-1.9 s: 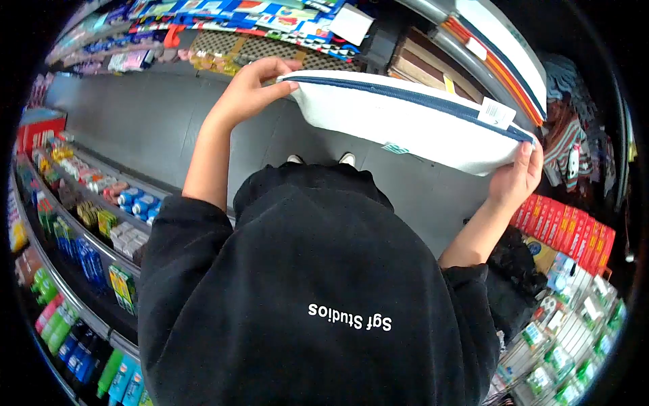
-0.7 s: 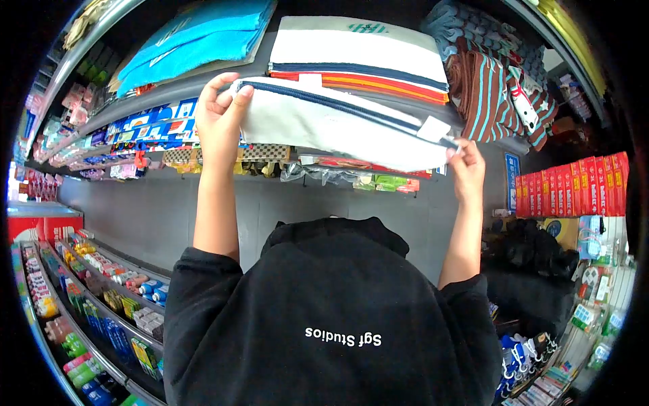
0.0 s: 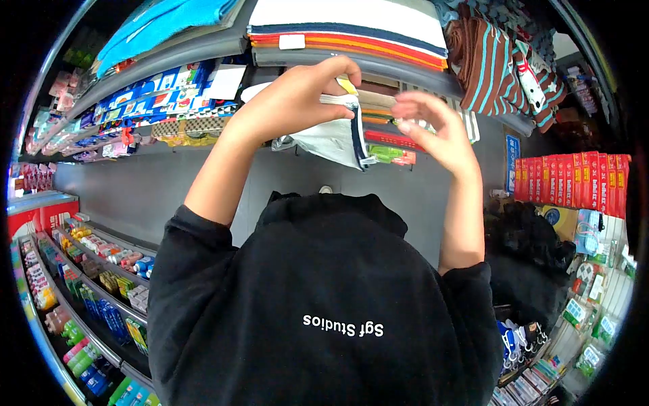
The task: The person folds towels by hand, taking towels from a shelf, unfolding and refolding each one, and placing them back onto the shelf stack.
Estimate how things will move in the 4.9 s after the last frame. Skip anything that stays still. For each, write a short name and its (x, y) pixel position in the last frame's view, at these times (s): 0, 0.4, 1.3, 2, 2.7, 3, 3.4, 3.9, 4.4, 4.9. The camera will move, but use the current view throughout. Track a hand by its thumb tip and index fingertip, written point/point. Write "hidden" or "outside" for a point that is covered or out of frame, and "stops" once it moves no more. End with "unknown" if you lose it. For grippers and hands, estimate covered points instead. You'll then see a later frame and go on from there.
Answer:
white towel with navy trim: (330, 137) (352, 151) (383, 72) (370, 106) outside outside outside outside (358, 2) (348, 0)
left hand: (344, 114)/(350, 83) (353, 125)/(356, 96) (321, 120)/(359, 139) (293, 98)/(279, 84) outside outside outside outside outside outside
right hand: (400, 130)/(398, 101) (364, 130)/(372, 116) (419, 31)/(411, 17) (497, 112)/(498, 102) (451, 33)/(451, 31) (452, 22)/(450, 26) (450, 22)/(455, 14) (456, 30)/(458, 18) outside outside

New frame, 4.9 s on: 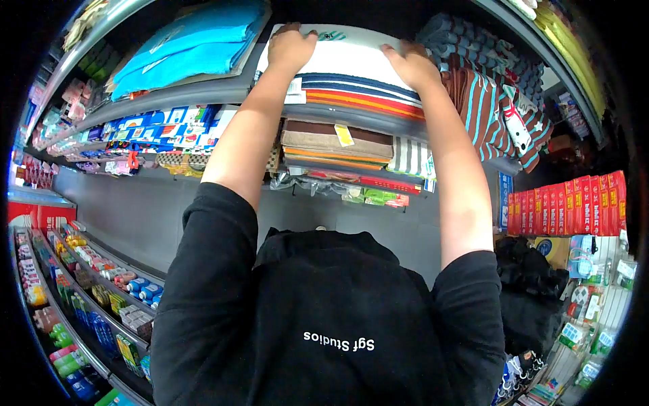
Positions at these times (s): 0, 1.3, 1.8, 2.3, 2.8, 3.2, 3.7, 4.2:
blue towel with yellow trim: (191, 33) (191, 33) (191, 35) (139, 116) (205, 241) (198, 228) (189, 225) (202, 228)
left hand: (314, 31)/(299, 21) (202, 113)/(200, 107) (144, 144)/(144, 140) (80, 185)/(75, 166) (171, 229)/(170, 219) (158, 223)/(152, 224) (113, 226)/(107, 231) (114, 243)/(112, 239)
right hand: (387, 48)/(401, 43) (190, 146)/(184, 146) (235, 34)/(249, 40) (98, 217)/(96, 208) (168, 228)/(177, 223) (191, 236)/(197, 228) (271, 210)/(269, 204) (304, 198)/(301, 192)

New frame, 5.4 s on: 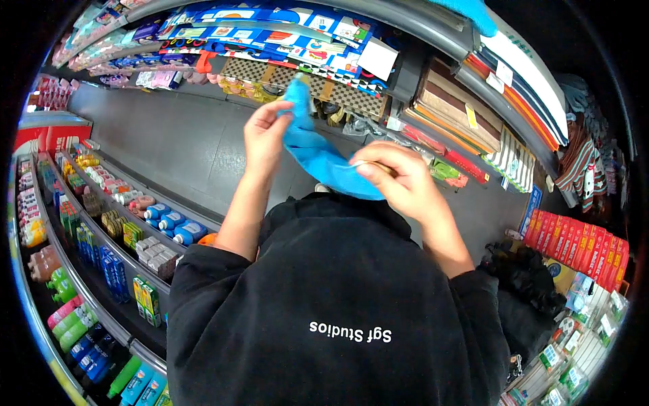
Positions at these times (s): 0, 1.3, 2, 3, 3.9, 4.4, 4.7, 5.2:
blue towel with yellow trim: (319, 157) (356, 179) (351, 186) (356, 180) (342, 175) (349, 167) (349, 153) (343, 144)
left hand: (290, 114)/(289, 103) (349, 167)/(357, 163) (355, 173)/(355, 165) (352, 175)/(350, 167) (301, 173)/(294, 169) (273, 158)/(272, 162) (266, 148)/(265, 143) (245, 135)/(244, 126)
right hand: (362, 170)/(357, 163) (365, 165)/(363, 158) (368, 170)/(370, 159) (369, 186)/(369, 172) (381, 182)/(384, 172) (421, 153)/(422, 144) (430, 141)/(431, 136) (443, 130)/(442, 125)

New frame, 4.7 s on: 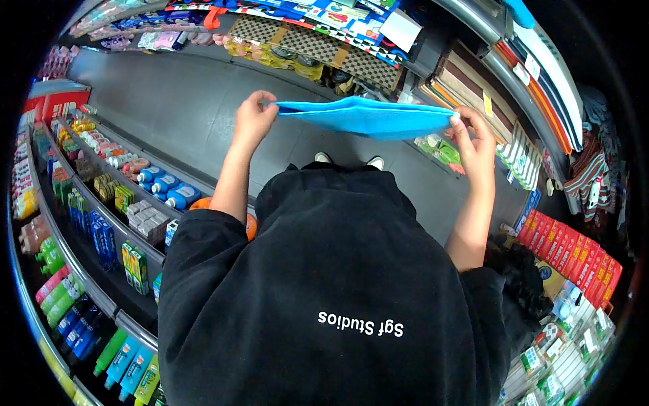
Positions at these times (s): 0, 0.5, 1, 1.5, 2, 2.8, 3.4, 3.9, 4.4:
blue towel with yellow trim: (365, 119) (361, 107) (358, 106) (361, 106) (365, 111) (362, 104) (341, 109) (363, 141) (339, 128)
left hand: (272, 106)/(272, 101) (253, 88)/(253, 80) (247, 91)/(249, 81) (249, 93)/(255, 82) (250, 109)/(261, 99) (255, 95)/(253, 82) (245, 103)/(245, 91) (363, 121)/(361, 104) (303, 90)/(304, 82)
right hand: (453, 118)/(454, 113) (466, 109)/(466, 105) (463, 103)/(463, 97) (468, 103)/(466, 97) (475, 103)/(473, 98) (477, 103)/(476, 97) (419, 105)/(419, 94) (369, 120)/(372, 110) (368, 151)/(369, 137)

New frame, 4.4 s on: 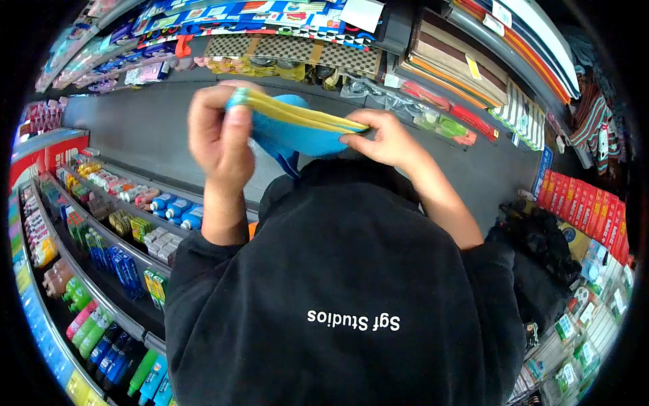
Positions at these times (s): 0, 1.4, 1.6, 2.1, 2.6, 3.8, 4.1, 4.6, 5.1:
blue towel with yellow trim: (299, 127) (340, 149) (340, 147) (338, 139) (341, 152) (322, 149) (313, 126) (295, 128) (271, 140)
left hand: (237, 105)/(242, 95) (353, 114)/(356, 95) (355, 114)/(353, 108) (343, 101)/(338, 93) (358, 121)/(354, 107) (327, 111)/(325, 103) (179, 99)/(199, 115) (152, 108)/(176, 123) (144, 111)/(164, 124)
right hand: (344, 142)/(343, 127) (378, 121)/(373, 106) (375, 113)/(376, 106) (366, 111)/(367, 101) (367, 111)/(366, 103) (367, 129)/(367, 116) (424, 115)/(425, 105) (408, 127)/(405, 112) (388, 160)/(379, 151)

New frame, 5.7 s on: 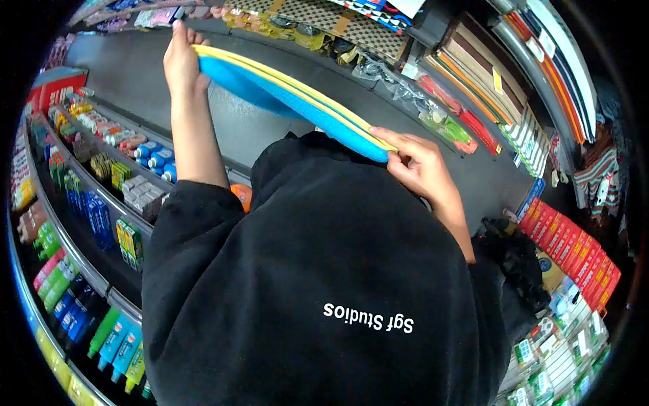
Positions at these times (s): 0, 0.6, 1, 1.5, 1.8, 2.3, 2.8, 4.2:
blue towel with yellow trim: (292, 99) (293, 101) (292, 103) (333, 106) (339, 103) (347, 103) (363, 107) (428, 135)
left hand: (176, 24)/(189, 37) (191, 26)/(205, 44) (193, 32)/(205, 50) (245, 62)/(246, 65) (255, 74)/(256, 64) (260, 83)/(259, 70) (268, 92)/(272, 78) (337, 105)/(332, 98)
right hand: (394, 158)/(374, 140) (392, 144)/(390, 137) (390, 144)/(382, 134) (445, 122)/(436, 116) (449, 124)/(441, 118) (453, 124)/(445, 119) (477, 125)/(466, 119) (520, 154)/(513, 147)

